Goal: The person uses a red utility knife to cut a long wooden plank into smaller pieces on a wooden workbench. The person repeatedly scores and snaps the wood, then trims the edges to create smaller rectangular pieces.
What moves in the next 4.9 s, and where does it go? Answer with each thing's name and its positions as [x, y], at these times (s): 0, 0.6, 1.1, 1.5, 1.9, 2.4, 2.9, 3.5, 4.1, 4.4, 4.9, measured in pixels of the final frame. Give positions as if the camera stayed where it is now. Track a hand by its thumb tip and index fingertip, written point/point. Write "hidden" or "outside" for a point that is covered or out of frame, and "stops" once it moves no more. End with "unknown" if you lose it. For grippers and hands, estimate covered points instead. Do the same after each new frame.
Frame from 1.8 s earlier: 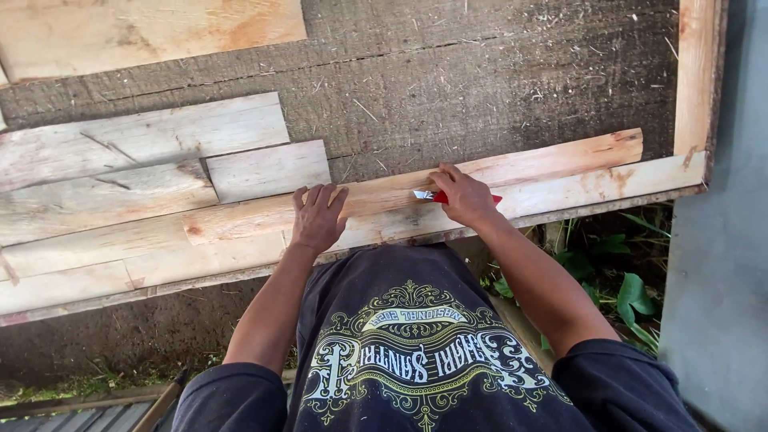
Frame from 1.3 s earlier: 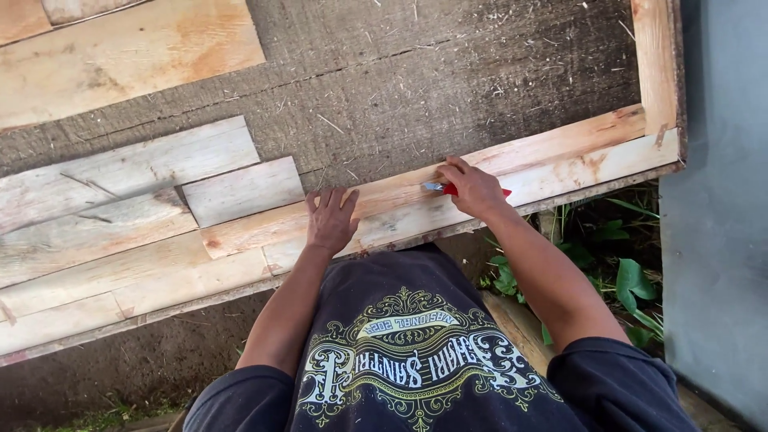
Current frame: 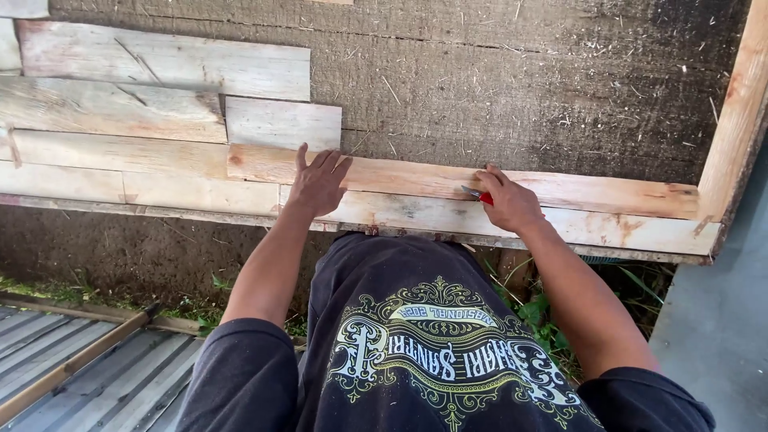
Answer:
red utility knife: [486, 198] [482, 195] [479, 196] [491, 186] [480, 195] [486, 191] [493, 183] [486, 197] [472, 206] [472, 204] [445, 206]
long thin wooden plank: [458, 182] [455, 182] [454, 180] [463, 185] [464, 185] [472, 183] [476, 181] [476, 184] [478, 183] [475, 183] [471, 179]
left hand: [345, 189]/[349, 161] [337, 184]/[347, 164] [344, 194]/[348, 162] [345, 180]/[341, 171] [360, 202]/[353, 162] [351, 187]/[353, 161] [351, 176]/[347, 165] [349, 188]/[352, 160] [388, 202]/[395, 163] [411, 200]/[434, 189] [409, 195]/[434, 189]
right hand: [482, 203]/[479, 175] [480, 205]/[477, 177] [479, 203]/[475, 174] [485, 192]/[479, 178] [480, 207]/[482, 182] [486, 200]/[480, 178] [488, 187]/[486, 177] [484, 199]/[483, 190] [469, 212]/[481, 190] [460, 205]/[475, 198] [446, 212]/[443, 218]

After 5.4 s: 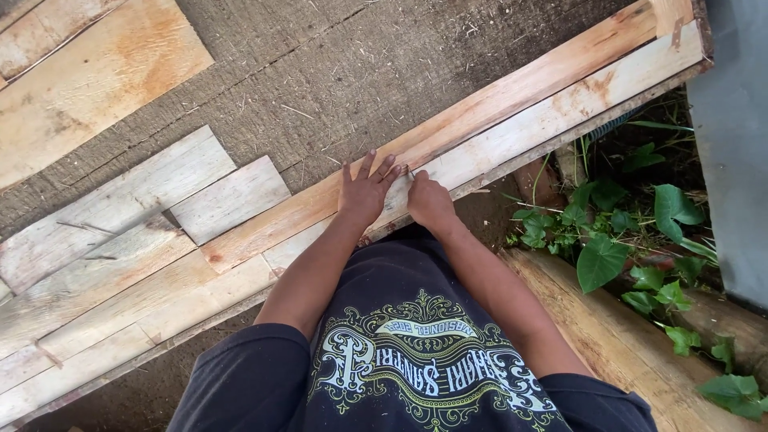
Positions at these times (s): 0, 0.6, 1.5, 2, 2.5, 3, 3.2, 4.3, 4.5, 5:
red utility knife: [412, 176] [417, 187] [406, 169] [415, 185] [435, 166] [427, 137] [416, 126] [363, 56] [356, 52] [349, 49]
long thin wooden plank: [426, 140] [423, 138] [425, 137] [424, 138] [421, 143] [384, 116] [386, 91] [354, 29] stops
left hand: [377, 192]/[396, 170] [378, 192]/[395, 170] [376, 193]/[395, 170] [376, 193]/[396, 171] [378, 191]/[391, 168] [357, 148]/[368, 131] [341, 136]/[351, 118] [333, 69]/[329, 37] stops
right hand: [416, 185]/[420, 187] [417, 193]/[423, 198] [409, 175]/[415, 180] [416, 194]/[424, 197] [434, 172]/[435, 181] [419, 138]/[428, 144] [408, 129]/[413, 120] [357, 72]/[372, 71] [351, 68]/[366, 67] [345, 66]/[361, 63]

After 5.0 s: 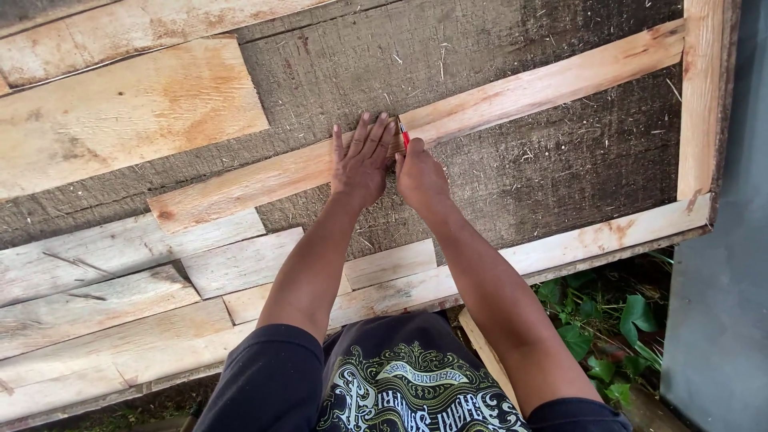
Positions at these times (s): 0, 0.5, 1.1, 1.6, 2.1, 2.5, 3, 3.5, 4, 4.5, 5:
red utility knife: [406, 139] [406, 137] [409, 150] [421, 184] [408, 140] [408, 138] [407, 136] [414, 159] [421, 185] [408, 138] [408, 137]
right hand: [398, 156]/[413, 154] [398, 157]/[411, 154] [406, 171]/[416, 170] [411, 200]/[423, 199] [399, 158]/[412, 158] [399, 155]/[412, 154] [398, 156]/[410, 154] [410, 178]/[418, 175] [413, 200]/[424, 199] [400, 156]/[414, 156] [400, 155]/[412, 154]

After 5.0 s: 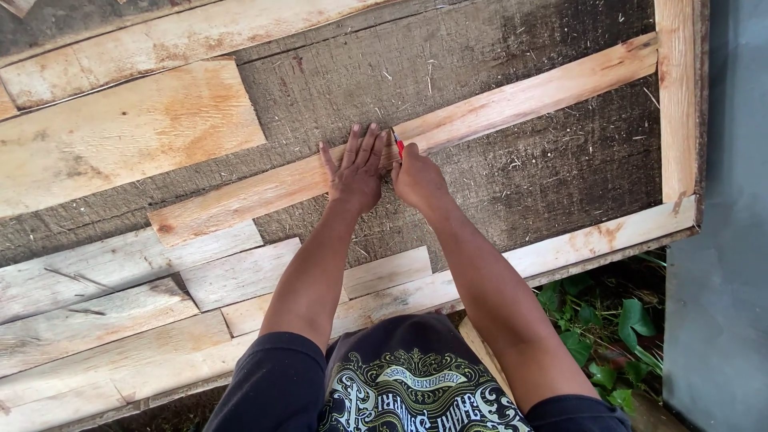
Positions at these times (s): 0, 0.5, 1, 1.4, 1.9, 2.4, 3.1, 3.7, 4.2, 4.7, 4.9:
red utility knife: [400, 148] [408, 176] [408, 163] [399, 144] [405, 162] [412, 193] [425, 127] [420, 122] [424, 126] [432, 149] [430, 162]
left hand: [383, 171]/[380, 133] [382, 169]/[381, 133] [382, 169]/[382, 133] [380, 174]/[382, 134] [382, 170]/[382, 134] [382, 170]/[381, 133] [384, 173]/[378, 133] [378, 173]/[379, 133] [374, 177]/[374, 130] [364, 154]/[362, 157] [366, 169]/[374, 159]
right hand: [393, 165]/[404, 164] [408, 191]/[414, 189] [405, 177]/[413, 176] [394, 164]/[404, 164] [399, 181]/[409, 178] [408, 209]/[419, 200] [403, 138]/[423, 138] [400, 136]/[422, 136] [402, 137]/[424, 138] [413, 133]/[427, 137] [407, 149]/[422, 153]

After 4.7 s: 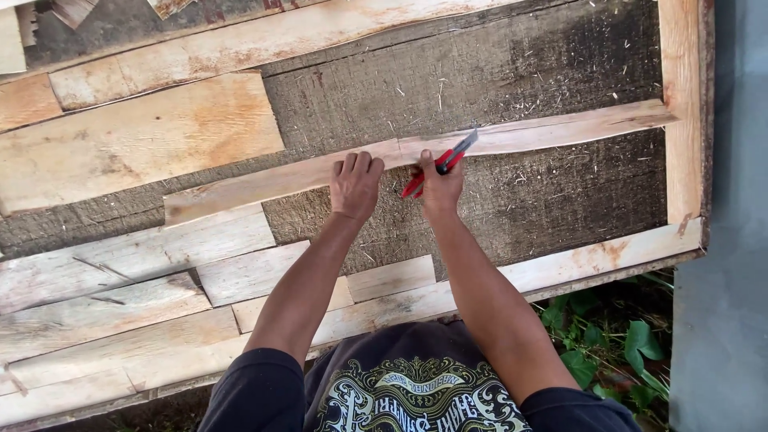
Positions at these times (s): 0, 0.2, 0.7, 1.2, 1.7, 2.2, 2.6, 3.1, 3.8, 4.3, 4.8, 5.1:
red utility knife: [442, 164] [440, 176] [437, 172] [418, 193] [407, 187] [404, 194] [417, 223] [417, 207] [406, 220] [416, 224] [414, 225] [410, 231]
long thin wooden plank: [412, 151] [409, 156] [409, 158] [401, 160] [398, 160] [397, 159] [399, 161] [410, 170] [395, 187] [403, 194] [406, 188] [520, 165]
left hand: [376, 166]/[375, 169] [378, 181]/[386, 171] [380, 184]/[390, 171] [382, 184]/[393, 170] [381, 184]/[389, 169] [381, 186]/[388, 172] [375, 184]/[387, 169] [385, 196]/[397, 184] [386, 202]/[385, 199] [370, 213]/[393, 205] [366, 217]/[399, 202] [365, 202]/[379, 195]
right hand: [423, 149]/[437, 153] [417, 163]/[432, 168] [410, 169]/[430, 175] [403, 198]/[418, 203] [402, 204]/[413, 198] [405, 224]/[416, 189] [402, 234]/[418, 215] [426, 170]/[426, 182] [404, 187]/[413, 194] [416, 194]/[425, 198] [415, 193]/[429, 198] [410, 197]/[426, 200]

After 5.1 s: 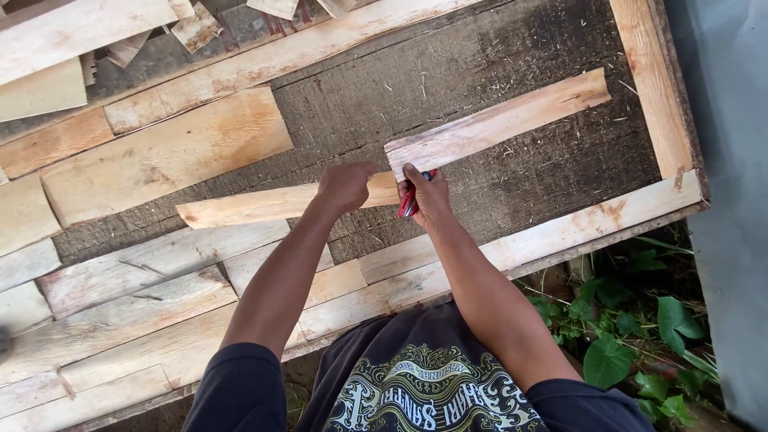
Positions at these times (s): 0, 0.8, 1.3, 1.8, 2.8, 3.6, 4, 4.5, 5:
red utility knife: [409, 199] [412, 205] [419, 214] [436, 207] [447, 228] [447, 221] [467, 241] [479, 256] [480, 253]
long thin wooden plank: [498, 124] [503, 128] [511, 133] [520, 131] [487, 143] [496, 138] [526, 169] [550, 194] [547, 194]
short orange-tinted wooden strip: [286, 203] [267, 229] [264, 200] stops
left hand: [367, 182]/[380, 176] [376, 209]/[384, 198] [359, 194]/[365, 149] [404, 210]/[407, 203] [399, 216]/[387, 190] [412, 220]/[403, 205] [434, 230]/[428, 216] [454, 241]/[455, 218] [450, 232]/[459, 217]
right hand: [404, 166]/[421, 170] [405, 174]/[419, 179] [411, 185]/[427, 189] [413, 193]/[430, 202] [430, 214]/[439, 215] [431, 212]/[442, 209] [450, 228]/[463, 229] [466, 240]/[474, 243] [468, 242]/[477, 248]

